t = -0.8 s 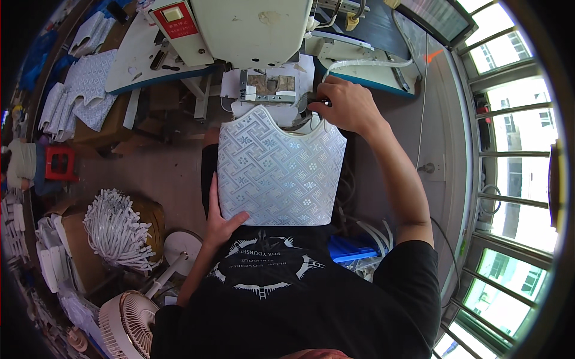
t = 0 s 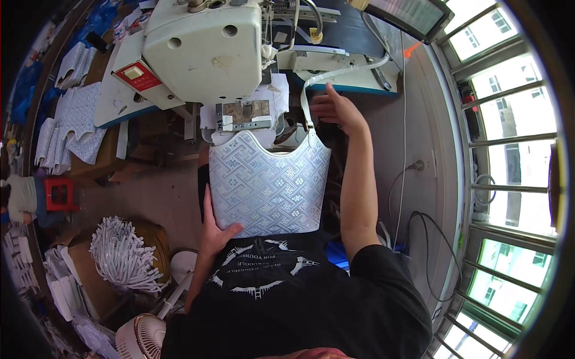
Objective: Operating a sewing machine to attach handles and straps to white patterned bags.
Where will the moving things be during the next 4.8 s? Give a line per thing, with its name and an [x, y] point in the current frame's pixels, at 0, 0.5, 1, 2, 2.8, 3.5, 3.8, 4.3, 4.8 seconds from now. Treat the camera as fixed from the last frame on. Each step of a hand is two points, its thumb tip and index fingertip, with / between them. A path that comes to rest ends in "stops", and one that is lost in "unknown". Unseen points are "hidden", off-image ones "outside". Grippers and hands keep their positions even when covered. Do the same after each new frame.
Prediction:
white patterned bag: [269, 188] [253, 187] [230, 222] [228, 227] [255, 183] [259, 175] [259, 175] [266, 196] [266, 196]
long white bag strap: [346, 71] [346, 71] [346, 71] [346, 71] [346, 71] [432, 102] [397, 67] [277, 162] [320, 81]
left hand: [242, 226]/[210, 187] [228, 219]/[198, 182] [200, 233]/[172, 205] [204, 232]/[191, 212] [221, 197]/[204, 168] [222, 193]/[204, 157] [224, 190]/[205, 155] [255, 193]/[257, 136] [272, 168]/[285, 155]
right hand: [326, 85]/[315, 103] [343, 115]/[335, 120] [310, 177]/[315, 171] [305, 162]/[305, 155] [377, 64]/[375, 62] unknown

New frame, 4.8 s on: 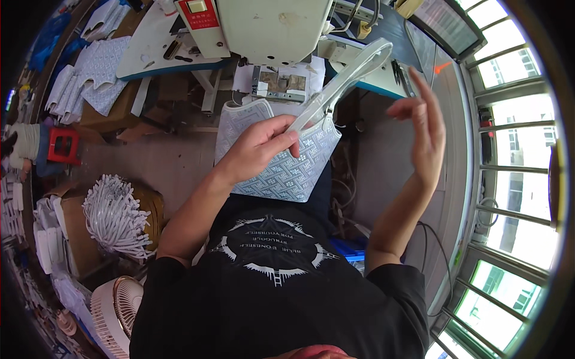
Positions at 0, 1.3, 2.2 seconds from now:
white patterned bag: [286, 166] [286, 166] [268, 156]
long white bag strap: [355, 70] [375, 87] [326, 103]
left hand: [297, 140]/[311, 131] [302, 138]/[297, 146] [289, 123]/[277, 104]
right hand: [409, 102]/[406, 75] [322, 119]/[318, 111] [300, 60]/[292, 53]

